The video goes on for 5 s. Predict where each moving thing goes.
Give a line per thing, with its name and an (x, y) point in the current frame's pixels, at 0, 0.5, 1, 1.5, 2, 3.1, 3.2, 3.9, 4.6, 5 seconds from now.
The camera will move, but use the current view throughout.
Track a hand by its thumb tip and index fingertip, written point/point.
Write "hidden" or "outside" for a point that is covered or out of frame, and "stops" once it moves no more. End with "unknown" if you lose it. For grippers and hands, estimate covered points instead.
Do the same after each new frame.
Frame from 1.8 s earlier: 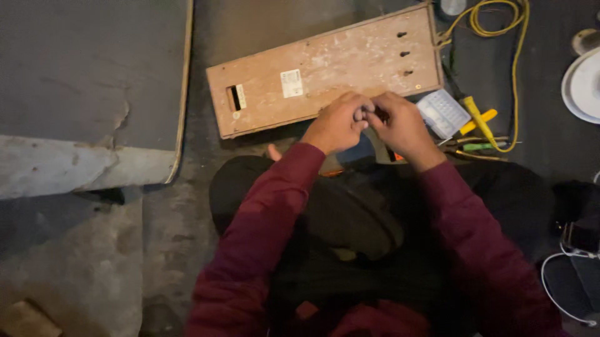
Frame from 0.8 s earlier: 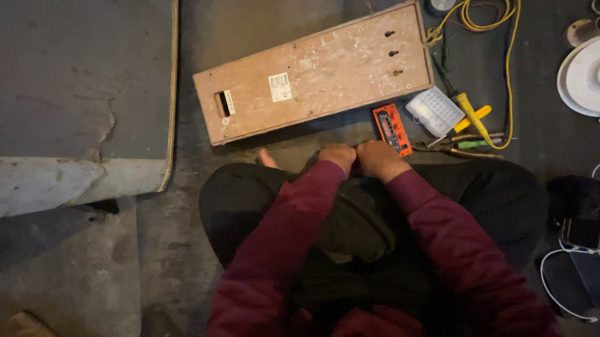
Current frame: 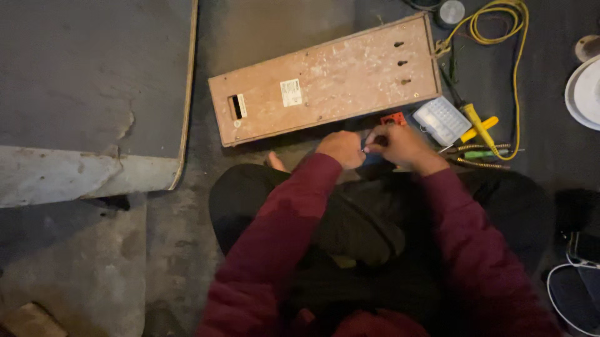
wooden speaker box: (327, 82) (327, 82) (327, 82) (327, 82) (325, 78) (347, 55) (340, 57) stops
orange-handled screwdriver: (361, 150) (350, 110) (332, 80) (343, 93) (351, 120) (401, 90) (398, 97) (374, 79) (361, 75) (354, 72)
left hand: (361, 154)/(354, 151) (343, 106)/(344, 94) (352, 84)/(346, 70) (311, 122)/(313, 112) (303, 81)/(284, 45) (336, 86)/(316, 46) (337, 86)/(327, 52) (354, 88)/(353, 82) (353, 95)/(356, 86) (356, 96)/(357, 86)
right hand: (368, 149)/(369, 143) (373, 110)/(374, 102) (342, 105)/(348, 95) (341, 102)/(353, 66) (345, 112)/(344, 108) (402, 71)/(398, 69) (404, 77)/(401, 73) (386, 85)/(389, 77) (369, 82)/(371, 57) (367, 77)/(364, 64)

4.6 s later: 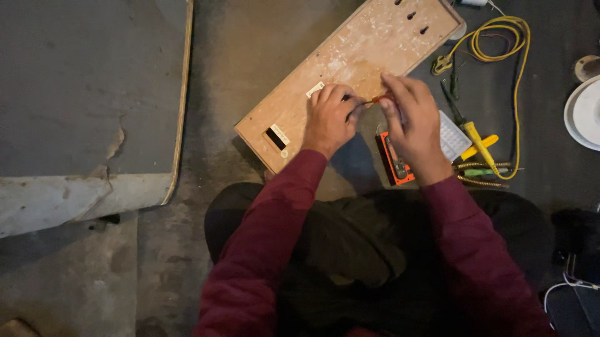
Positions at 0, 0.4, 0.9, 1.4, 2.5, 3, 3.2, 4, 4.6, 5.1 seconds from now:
orange-handled screwdriver: (377, 100) (370, 98) (374, 101) (375, 103) (380, 111) (376, 114) (377, 114) (373, 113) (380, 115) (377, 115)
left hand: (359, 112)/(363, 102) (361, 112)/(363, 102) (364, 113)/(365, 105) (363, 115)/(362, 105) (378, 117)/(354, 68) (364, 126)/(354, 70) (369, 118)/(359, 67) (366, 129)/(363, 75) stops
right hand: (381, 102)/(384, 77) (378, 97)/(377, 85) (380, 94)/(385, 88) (378, 98)/(388, 92) (393, 113)/(392, 102) (379, 119)/(392, 109) (383, 119)/(386, 108) (385, 121)/(384, 110) (393, 116)/(387, 109) (394, 122)/(393, 117)

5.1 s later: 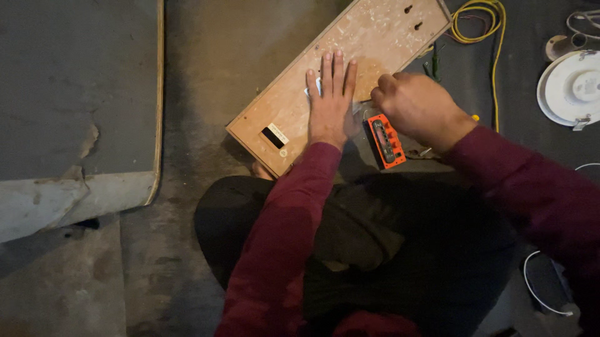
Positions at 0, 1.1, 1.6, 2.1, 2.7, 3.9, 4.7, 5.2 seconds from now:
left hand: (358, 115)/(351, 59) (354, 102)/(354, 56) (361, 116)/(353, 62) (363, 112)/(356, 59) (354, 103)/(357, 58) (362, 112)/(356, 65) (367, 106)/(358, 55) (367, 115)/(357, 60)
right hand: (388, 106)/(386, 101) (376, 110)/(379, 96) (376, 102)/(389, 95) (383, 104)/(387, 94) (391, 111)/(386, 99) (381, 104)/(389, 91) (375, 107)/(383, 103) (381, 106)/(383, 93)

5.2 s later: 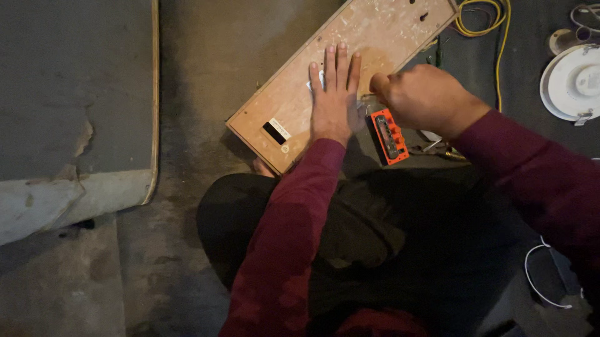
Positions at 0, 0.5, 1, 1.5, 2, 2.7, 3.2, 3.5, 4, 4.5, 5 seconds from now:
left hand: (364, 109)/(355, 52) (347, 94)/(354, 47) (357, 107)/(354, 51) (358, 103)/(353, 52) (351, 103)/(354, 56) (347, 91)/(353, 50) (339, 106)/(352, 55) (344, 95)/(355, 48) (339, 103)/(355, 53) (348, 93)/(355, 46) (349, 90)/(355, 47)
right hand: (380, 100)/(382, 86) (373, 92)/(388, 84) (386, 95)/(383, 91) (378, 100)/(384, 91) (384, 101)/(381, 93) (374, 101)/(384, 91) (378, 99)/(393, 97) (377, 95)/(386, 88) (374, 85)/(387, 84) (385, 102)/(383, 93) (371, 95)/(390, 92)

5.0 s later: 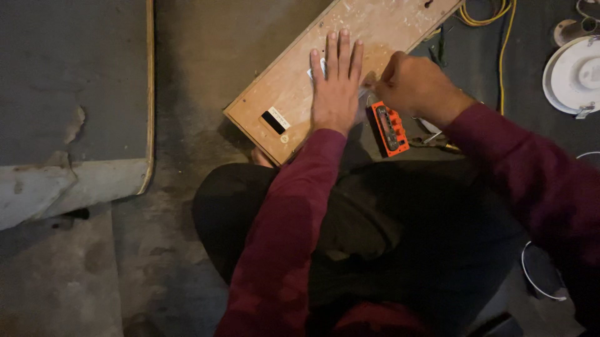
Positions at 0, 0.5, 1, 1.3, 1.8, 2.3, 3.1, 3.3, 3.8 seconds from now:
left hand: (352, 79)/(360, 34) (344, 87)/(359, 36) (345, 96)/(360, 41) (348, 91)/(361, 35) (359, 87)/(361, 36) (353, 84)/(360, 39) (350, 91)/(358, 42) (352, 81)/(359, 38) (363, 87)/(359, 41)
right hand: (375, 85)/(394, 82) (374, 83)/(390, 78) (389, 89)/(381, 78) (391, 90)/(386, 82) (393, 89)/(389, 76) (382, 83)/(394, 81) (388, 100)/(386, 90) (381, 84)/(388, 83) (385, 102)/(383, 87)

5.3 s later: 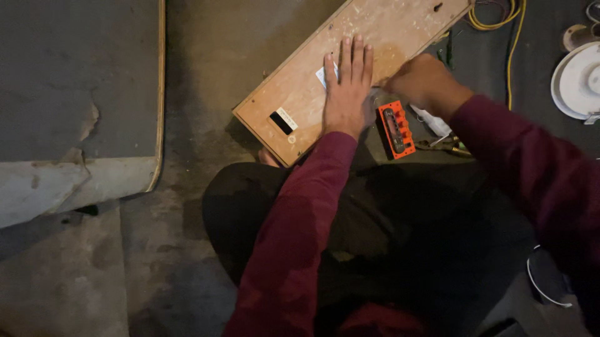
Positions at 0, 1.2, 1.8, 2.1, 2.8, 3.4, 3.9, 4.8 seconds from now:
right hand: (384, 84)/(395, 85) (388, 79)/(403, 83) (403, 90)/(396, 77) (401, 89)/(398, 81) (393, 98)/(395, 82) (398, 93)/(399, 80) (395, 93)/(396, 81) (381, 94)/(392, 75)

